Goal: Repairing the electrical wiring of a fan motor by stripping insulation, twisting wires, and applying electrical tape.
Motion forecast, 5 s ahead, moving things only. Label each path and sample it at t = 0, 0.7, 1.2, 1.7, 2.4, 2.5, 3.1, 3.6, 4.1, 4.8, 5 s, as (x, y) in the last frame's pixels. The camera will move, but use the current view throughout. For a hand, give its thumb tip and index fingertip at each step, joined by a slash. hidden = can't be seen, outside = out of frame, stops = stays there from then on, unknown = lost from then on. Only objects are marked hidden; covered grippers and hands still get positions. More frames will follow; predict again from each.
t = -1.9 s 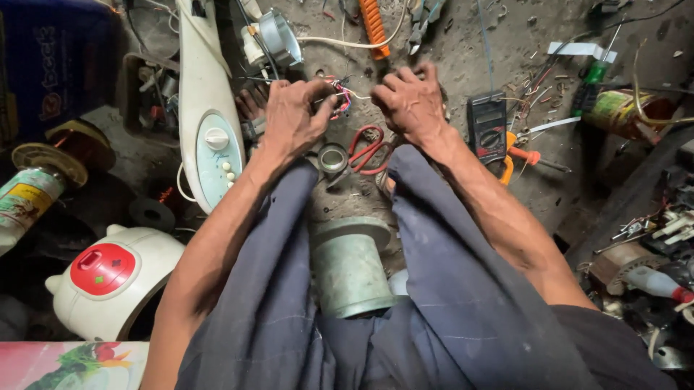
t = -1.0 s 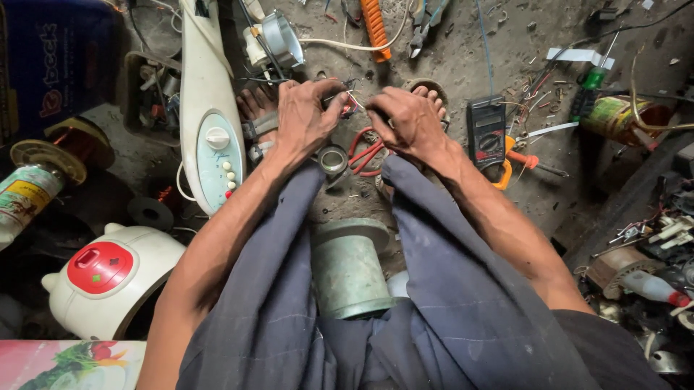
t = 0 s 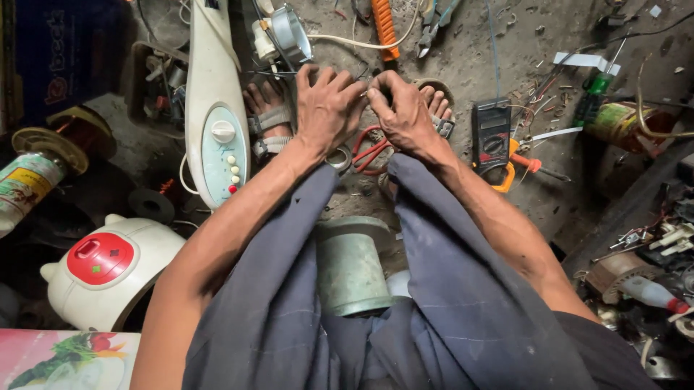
fan motor stator with colored wires: (349, 100) (346, 91) (347, 90) (345, 89) (339, 106) (338, 109) (350, 105) stops
left hand: (367, 93)/(362, 87) (348, 90)/(353, 95) (344, 92)/(352, 97) (352, 84)/(356, 90) (345, 117)/(355, 103) (348, 120)/(354, 103) (354, 110)/(359, 107) (349, 108)/(363, 98) (351, 109)/(360, 106) (349, 112)/(364, 103) (346, 112)/(365, 104)
right hand: (371, 91)/(376, 97) (368, 100)/(382, 108) (368, 99)/(371, 97) (366, 106)/(366, 103) (376, 126)/(359, 120) (357, 119)/(359, 120) (374, 114)/(379, 116) (373, 115)/(372, 100) (371, 111)/(375, 112) (365, 110)/(369, 110) (380, 114)/(373, 106)

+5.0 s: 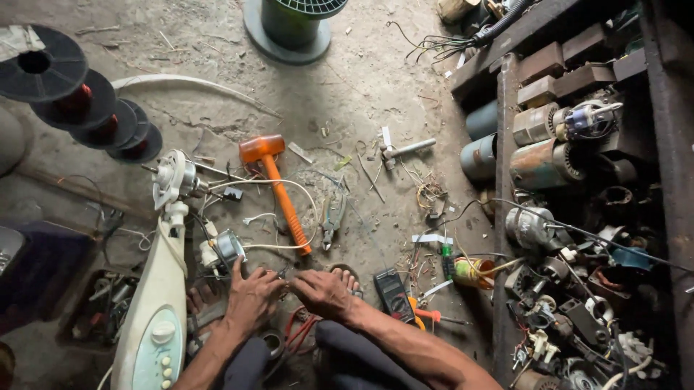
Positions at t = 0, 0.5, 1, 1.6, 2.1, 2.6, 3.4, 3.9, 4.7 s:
roll of black electrical tape: (271, 342) (271, 342) (271, 342) (271, 342) (271, 342) (271, 342) hidden hidden (292, 267)
red-handled scissors: (297, 331) (297, 331) (297, 331) (297, 331) (297, 331) (297, 331) (297, 331) (308, 306) (331, 254)
left hand: (272, 291)/(286, 283) (277, 288)/(287, 282) (277, 284)/(282, 276) (277, 289)/(278, 294) (274, 291)/(279, 284) (279, 283)/(278, 287) (285, 308)/(279, 312) (274, 330)/(274, 329) (283, 271)/(282, 258)
right hand: (297, 285)/(291, 280) (290, 291)/(289, 282) (286, 280)/(289, 284) (283, 287)/(291, 287) (282, 279)/(286, 286) (288, 279)/(287, 281) (314, 321)/(307, 317) (319, 319)/(319, 317) (301, 285)/(313, 268)

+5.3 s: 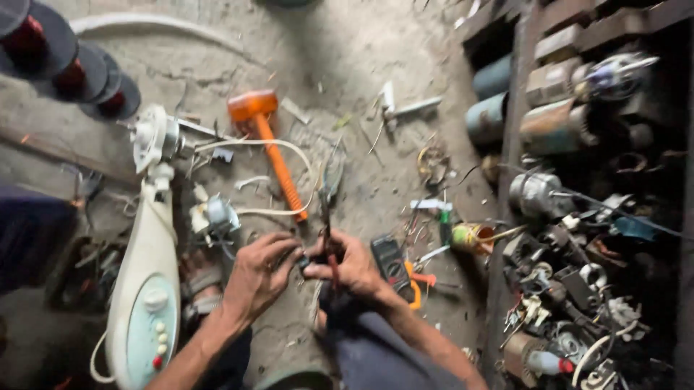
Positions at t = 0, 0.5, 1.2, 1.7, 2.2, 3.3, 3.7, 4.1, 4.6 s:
roll of black electrical tape: (303, 263) (290, 259) (270, 279) (274, 298) hidden (255, 285) stops
red-handled scissors: (330, 247) (328, 258) (313, 267) (312, 282) (299, 298) stops
left hand: (300, 247)/(303, 244) (267, 234)/(267, 236) (268, 254)/(270, 252) (275, 275)/(275, 271) (270, 268)/(268, 268) (273, 251)/(276, 252) (276, 253)/(277, 246) (275, 255)/(275, 248) (276, 257)/(271, 253)
right hand: (304, 273)/(314, 250) (302, 279)/(311, 264) (320, 286)/(326, 252) (315, 296)/(321, 271) (280, 289)/(273, 262) (289, 241)/(289, 237) (278, 259)/(278, 256) (280, 259)/(278, 255) (281, 265)/(276, 261)

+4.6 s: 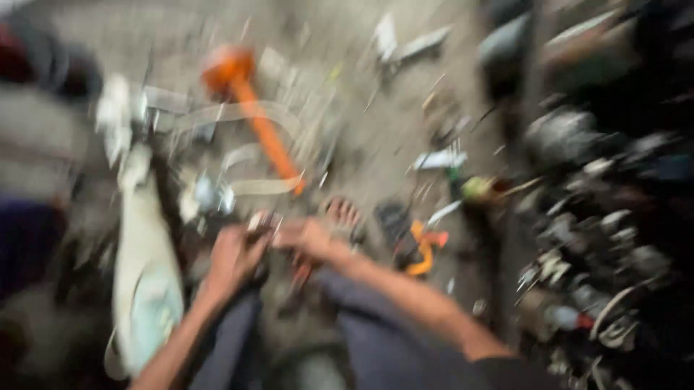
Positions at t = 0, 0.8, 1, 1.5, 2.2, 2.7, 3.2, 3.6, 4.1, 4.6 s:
left hand: (270, 236)/(265, 232) (279, 239)/(280, 231) (273, 238)/(272, 230) (269, 238)/(266, 215) (272, 235)/(276, 230) (271, 222)/(271, 228) (267, 228)/(271, 224) (276, 235)/(272, 228) (267, 229)/(260, 234) (265, 227)/(262, 235)
right hand: (278, 242)/(273, 238) (291, 228)/(283, 218) (279, 242)/(278, 227) (278, 236)/(273, 231) (279, 238)/(281, 232) (280, 228)/(275, 223) (277, 234)/(276, 230) (279, 232)/(291, 220) (275, 233)/(274, 228) (277, 232)/(273, 220)

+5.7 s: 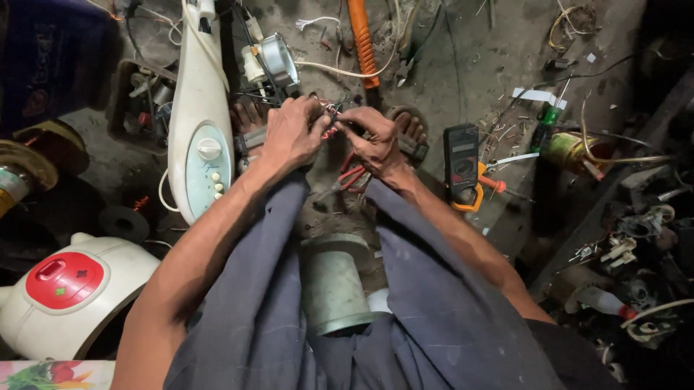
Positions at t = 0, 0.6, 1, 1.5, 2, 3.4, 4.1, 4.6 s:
red-handled scissors: (346, 178) (346, 178) (346, 178) (346, 178) (346, 178) (451, 66) stops
left hand: (325, 124)/(318, 125) (313, 151)/(327, 114) (311, 149)/(319, 122) (324, 135)/(317, 126) (305, 128)/(317, 109) (347, 94)/(343, 88) (354, 93)/(340, 94) (347, 92)/(339, 80)
right hand: (334, 124)/(335, 117) (345, 126)/(345, 123) (344, 130)/(347, 126) (332, 132)/(328, 117) (326, 130)/(333, 123) (438, 104)/(443, 88) (360, 103)/(359, 102) (361, 111)/(360, 114)

